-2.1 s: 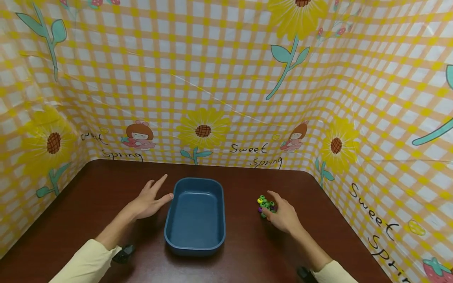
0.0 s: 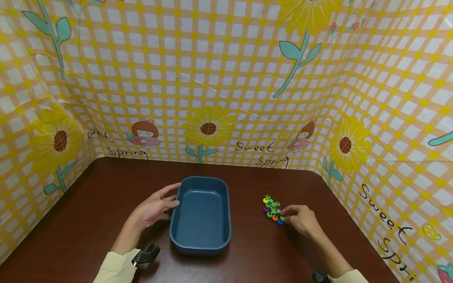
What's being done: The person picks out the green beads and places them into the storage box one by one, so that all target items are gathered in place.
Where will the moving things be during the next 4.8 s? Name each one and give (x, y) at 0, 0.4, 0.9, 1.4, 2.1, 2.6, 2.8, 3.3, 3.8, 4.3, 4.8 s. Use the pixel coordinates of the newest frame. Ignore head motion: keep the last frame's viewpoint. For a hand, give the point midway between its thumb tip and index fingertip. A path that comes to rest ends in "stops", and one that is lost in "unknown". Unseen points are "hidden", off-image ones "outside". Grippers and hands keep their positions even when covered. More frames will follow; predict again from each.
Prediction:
green bead: (282, 219) (283, 219) (283, 220) (281, 210) (253, 196) (234, 189) (228, 190) (223, 191) (222, 193) stops
right hand: (294, 216) (294, 218) (295, 219) (292, 209) (265, 194) (246, 189) (239, 189) (233, 189) (233, 191) stops

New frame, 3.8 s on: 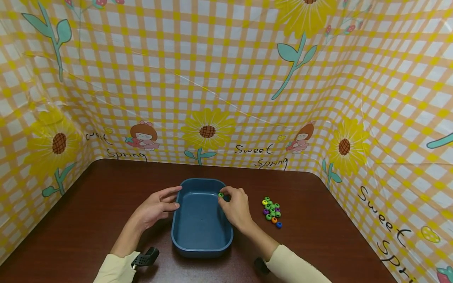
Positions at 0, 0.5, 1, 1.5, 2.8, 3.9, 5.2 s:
green bead: (221, 195) (220, 196) (220, 197) (219, 197) (219, 205) stops
green bead: (269, 217) (269, 217) (269, 217) (269, 217) hidden (268, 216) (258, 207)
right hand: (231, 193) (230, 195) (230, 196) (230, 197) (246, 191) (278, 213) (270, 207)

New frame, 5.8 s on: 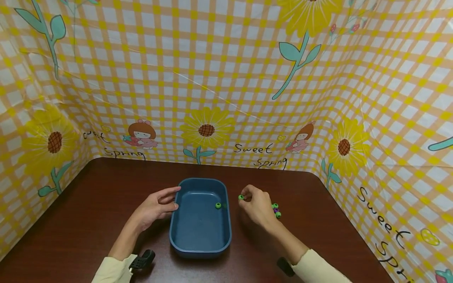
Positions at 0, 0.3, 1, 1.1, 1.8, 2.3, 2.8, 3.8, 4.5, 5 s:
green bead: (241, 197) (236, 197) (226, 195) (225, 196) (222, 197) (218, 201) (217, 204) hidden (218, 210) (218, 210)
right hand: (252, 197) (247, 195) (237, 195) (235, 195) (232, 197) (229, 202) (228, 204) (228, 205) (247, 193) (266, 198)

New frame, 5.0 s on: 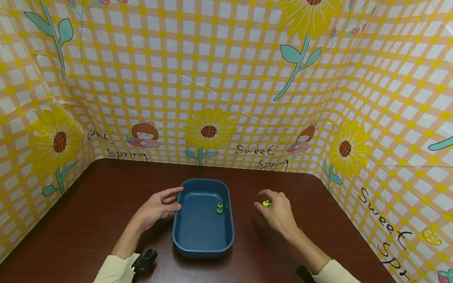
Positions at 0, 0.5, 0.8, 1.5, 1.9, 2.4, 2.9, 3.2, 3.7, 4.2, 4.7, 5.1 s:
green bead: hidden hidden hidden (280, 215) (280, 215) (280, 211) (266, 201) (256, 196) (241, 193) (225, 194) (219, 199) (216, 202)
right hand: (267, 199) (283, 203) (287, 206) (290, 213) (290, 215) (289, 210) (275, 200) (265, 195) (251, 192) (235, 193) (229, 197) (227, 201)

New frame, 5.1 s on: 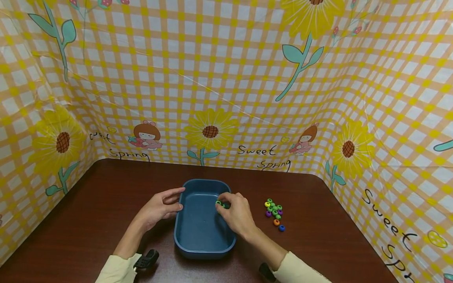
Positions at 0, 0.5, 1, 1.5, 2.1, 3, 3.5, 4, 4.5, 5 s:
green bead: (218, 203) (217, 205) (217, 206) (214, 214) stops
right hand: (228, 202) (227, 204) (227, 204) (227, 204) (230, 200) (269, 202) (283, 205) (288, 212) stops

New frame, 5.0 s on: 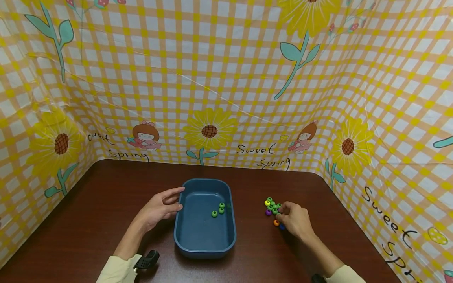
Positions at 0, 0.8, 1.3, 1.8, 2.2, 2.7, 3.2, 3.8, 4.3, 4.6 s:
green bead: (278, 214) (264, 201) (250, 198) (233, 199) (224, 204) (221, 207) (220, 209) stops
right hand: (288, 213) (275, 200) (260, 197) (244, 198) (235, 203) (231, 205) (231, 207) stops

